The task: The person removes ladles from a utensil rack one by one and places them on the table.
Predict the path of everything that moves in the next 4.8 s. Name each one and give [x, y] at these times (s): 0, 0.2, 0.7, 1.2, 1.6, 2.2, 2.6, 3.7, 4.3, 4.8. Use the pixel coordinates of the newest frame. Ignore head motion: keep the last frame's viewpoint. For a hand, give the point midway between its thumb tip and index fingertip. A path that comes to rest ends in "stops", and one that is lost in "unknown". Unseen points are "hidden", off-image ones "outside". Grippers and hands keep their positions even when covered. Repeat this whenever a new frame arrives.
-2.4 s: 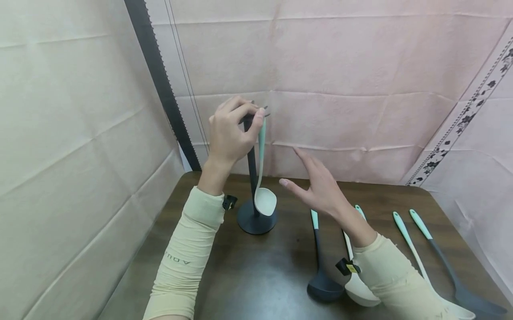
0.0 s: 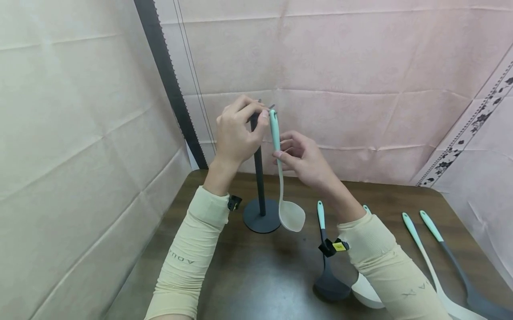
white ladle with mint handle: [281, 180] [283, 179] [284, 180] [286, 182] [287, 180] [288, 184] [291, 186] [293, 198] [290, 205] [290, 210]
right hand: [273, 149] [275, 147] [277, 148] [279, 148] [283, 143] [287, 144] [289, 143] [290, 154] [288, 162] [288, 168]

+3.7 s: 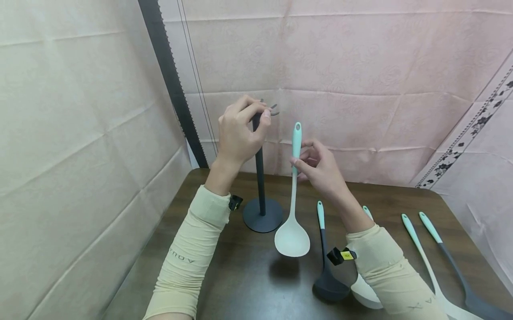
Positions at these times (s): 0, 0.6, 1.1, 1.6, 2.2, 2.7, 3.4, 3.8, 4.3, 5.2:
white ladle with mint handle: [294, 197] [291, 204] [290, 210] [289, 216] [292, 219] [292, 222] [294, 230] [296, 233] [296, 235] [296, 242]
left hand: [266, 113] [267, 113] [267, 113] [265, 113] [262, 112] [257, 110] stops
right hand: [291, 154] [289, 161] [289, 168] [287, 176] [289, 180] [289, 184] [292, 193] [293, 197] [295, 196] [294, 204]

